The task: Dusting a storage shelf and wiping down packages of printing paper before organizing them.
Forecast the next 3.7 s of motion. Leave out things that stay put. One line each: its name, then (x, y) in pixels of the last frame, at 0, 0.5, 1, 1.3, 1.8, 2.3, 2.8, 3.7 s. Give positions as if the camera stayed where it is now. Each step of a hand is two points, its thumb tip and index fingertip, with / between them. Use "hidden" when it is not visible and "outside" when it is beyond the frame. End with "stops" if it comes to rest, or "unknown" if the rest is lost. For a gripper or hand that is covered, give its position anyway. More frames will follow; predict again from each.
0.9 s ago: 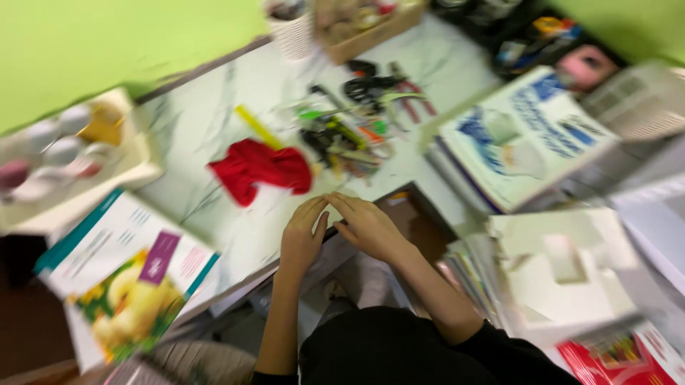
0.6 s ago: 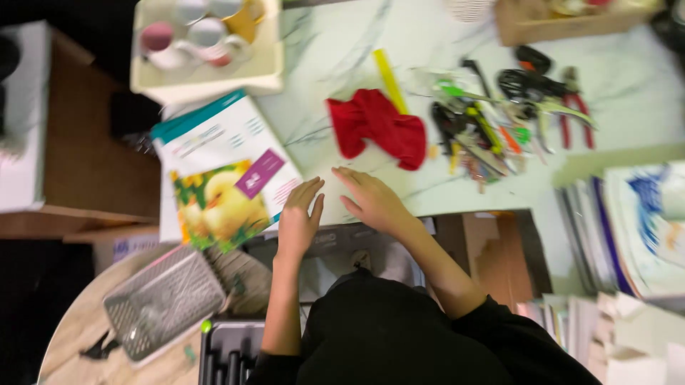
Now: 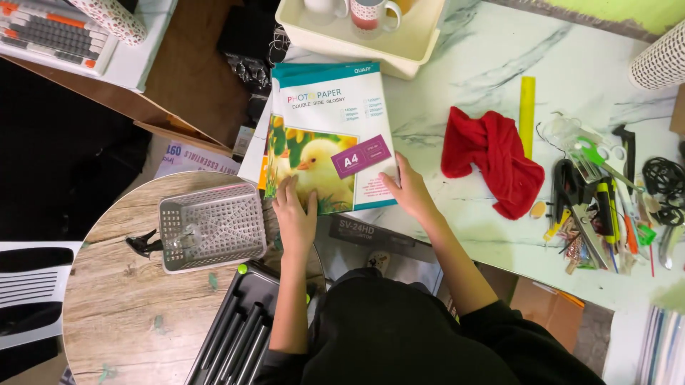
A4 photo paper pack with chick picture: (330, 139) (331, 144) (379, 167) (455, 187) (654, 314) outside outside outside
left hand: (313, 194)/(294, 176) (297, 190)/(290, 183) (339, 210)/(337, 189) (396, 228)/(396, 207) (531, 293)/(544, 274) outside outside outside
right hand: (381, 176)/(394, 152) (389, 170)/(386, 172) (437, 195)/(428, 176) (511, 238)/(507, 210) outside/(681, 382) outside outside unknown

